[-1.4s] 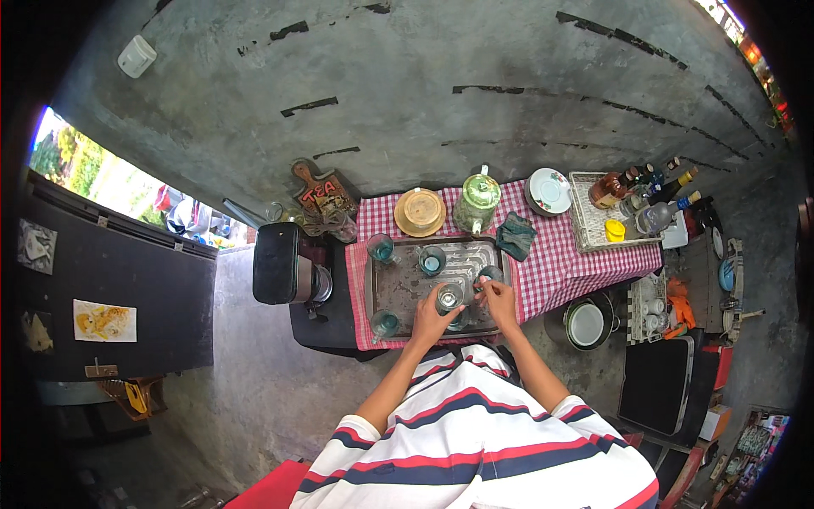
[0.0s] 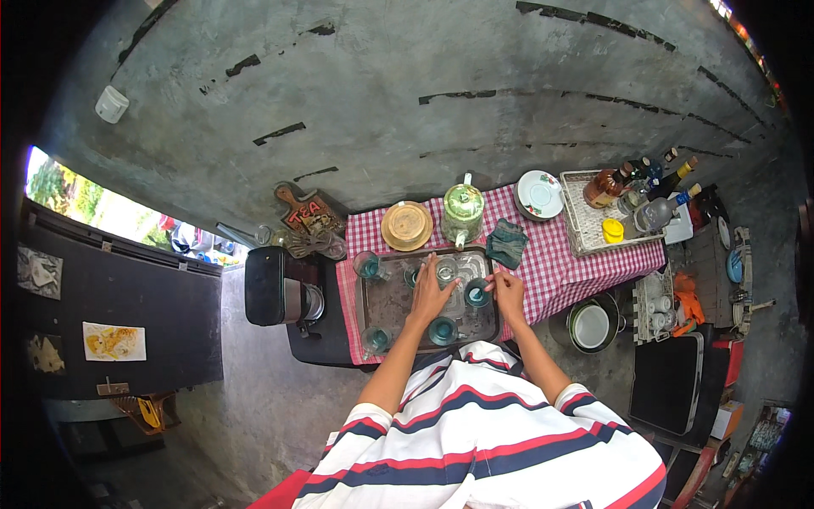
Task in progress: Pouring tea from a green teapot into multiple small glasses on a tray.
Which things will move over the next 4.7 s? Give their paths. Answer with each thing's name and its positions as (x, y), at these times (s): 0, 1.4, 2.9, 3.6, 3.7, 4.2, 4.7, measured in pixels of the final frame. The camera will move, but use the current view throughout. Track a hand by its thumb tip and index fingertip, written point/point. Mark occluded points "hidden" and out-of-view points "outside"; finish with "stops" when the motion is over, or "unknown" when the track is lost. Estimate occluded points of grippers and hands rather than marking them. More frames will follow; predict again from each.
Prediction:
left hand: (458, 280)/(434, 255) (465, 279)/(448, 254) (467, 283)/(449, 263) stops
right hand: (495, 269)/(486, 280) (466, 184)/(477, 187) (460, 196)/(467, 195) (462, 202)/(468, 198) (463, 203)/(469, 199) (467, 205)/(474, 200) (468, 205)/(475, 201)

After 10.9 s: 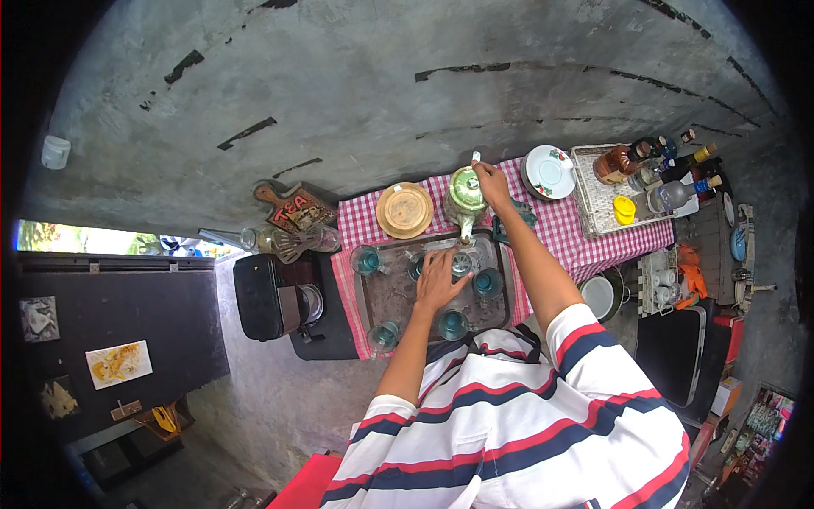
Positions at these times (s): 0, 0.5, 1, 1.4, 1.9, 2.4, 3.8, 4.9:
clear drinking glass: (460, 263) (457, 263) (454, 267) (451, 286) (436, 296) (428, 288) (407, 266) (396, 254)
teal glass mug: (366, 261) (366, 261) (366, 261) (366, 261) (366, 261) (366, 261) (382, 255) (387, 263)
left hand: (470, 274)/(454, 248) (470, 271)/(452, 247) (465, 274)/(445, 249) (465, 295)/(444, 269) (451, 308)/(429, 280) (441, 309)/(412, 269) (393, 267)/(369, 241) (400, 275)/(376, 246)
right hand: (473, 161)/(477, 163) (485, 163)/(484, 164) (517, 227)/(514, 220) (467, 276)/(465, 267) (444, 291)/(439, 280) (437, 280)/(434, 274) (408, 262)/(417, 249) (388, 262)/(402, 235)

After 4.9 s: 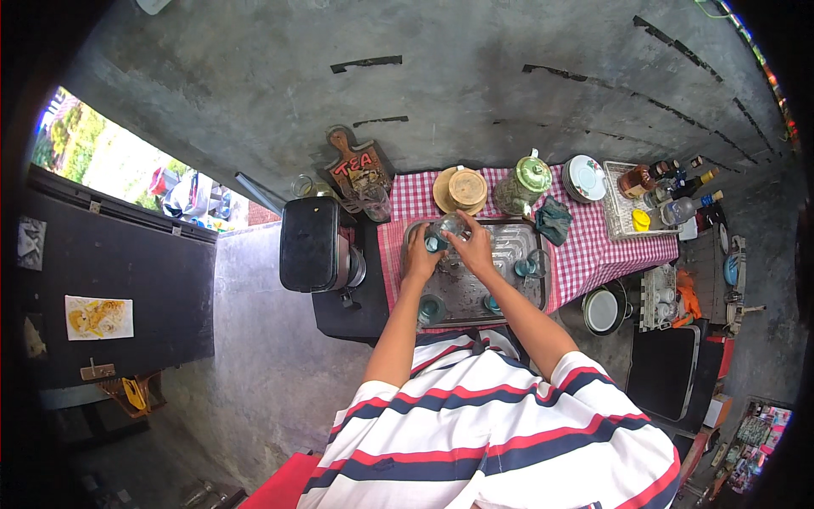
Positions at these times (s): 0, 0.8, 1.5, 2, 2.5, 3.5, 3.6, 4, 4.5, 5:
clear drinking glass: (452, 228) (445, 232) (443, 234) stops
right hand: (444, 234)/(459, 211) (439, 242)/(451, 216) (436, 242)/(448, 216) (434, 246)/(445, 219) (434, 247)/(443, 219) (433, 251)/(441, 222) stops

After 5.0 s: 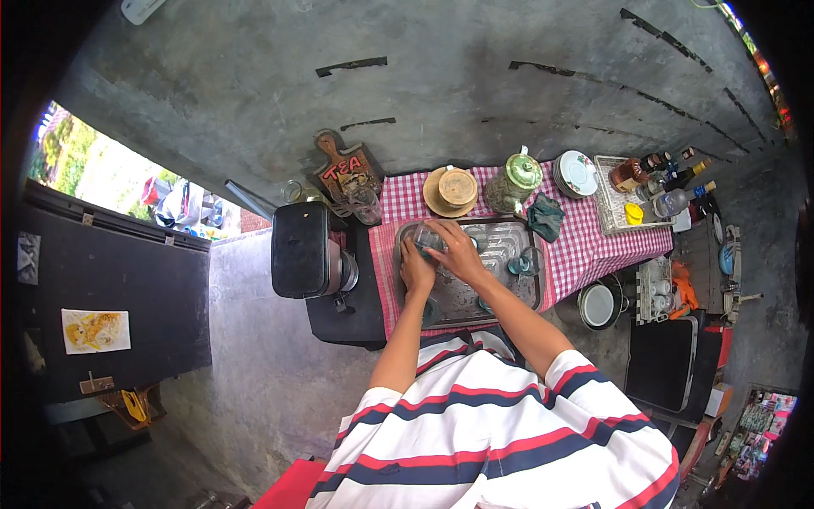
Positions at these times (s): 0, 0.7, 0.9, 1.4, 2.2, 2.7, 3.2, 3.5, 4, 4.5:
clear drinking glass: (429, 237) (431, 242) (432, 241) (431, 240) (425, 241) (436, 237) (457, 231) (499, 247) (543, 262) (525, 257)
right hand: (428, 250)/(428, 221) (429, 258)/(435, 226) (430, 254)/(436, 223) (429, 255)/(436, 223) (424, 256)/(429, 224) (431, 250)/(442, 220) (457, 232)/(473, 214) (510, 242)/(502, 237) (561, 260)/(549, 257) (536, 252)/(529, 251)

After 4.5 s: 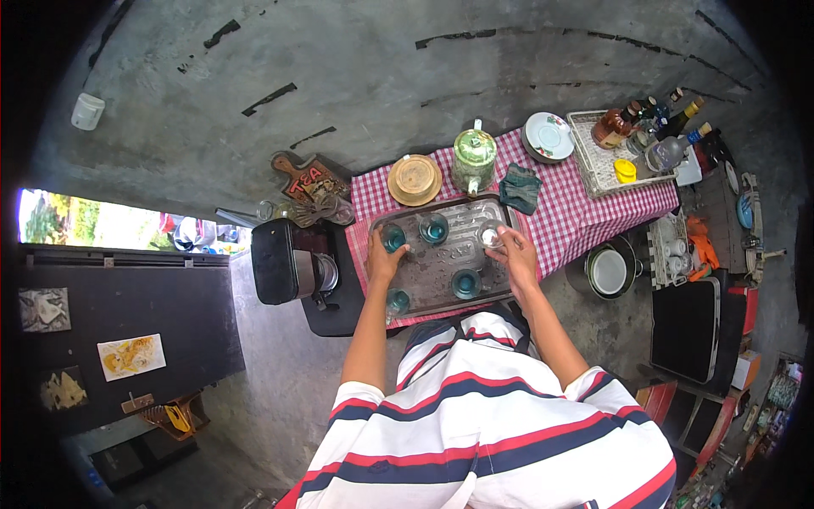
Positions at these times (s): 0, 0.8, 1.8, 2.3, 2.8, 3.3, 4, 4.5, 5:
clear drinking glass: (492, 235) (468, 235) (462, 225) (462, 220) (463, 222) (463, 224) stops
left hand: (407, 248)/(378, 226) (426, 241)/(399, 210) (473, 232)/(455, 213) (475, 228)/(454, 210) (474, 232)/(454, 212) stops
right hand: (501, 229)/(499, 228) (472, 222)/(469, 226) (479, 217)/(472, 223) (510, 166)/(504, 167) (472, 131)/(478, 139) (473, 132)/(476, 140) (469, 136)/(476, 139) (464, 141)/(473, 142) unknown

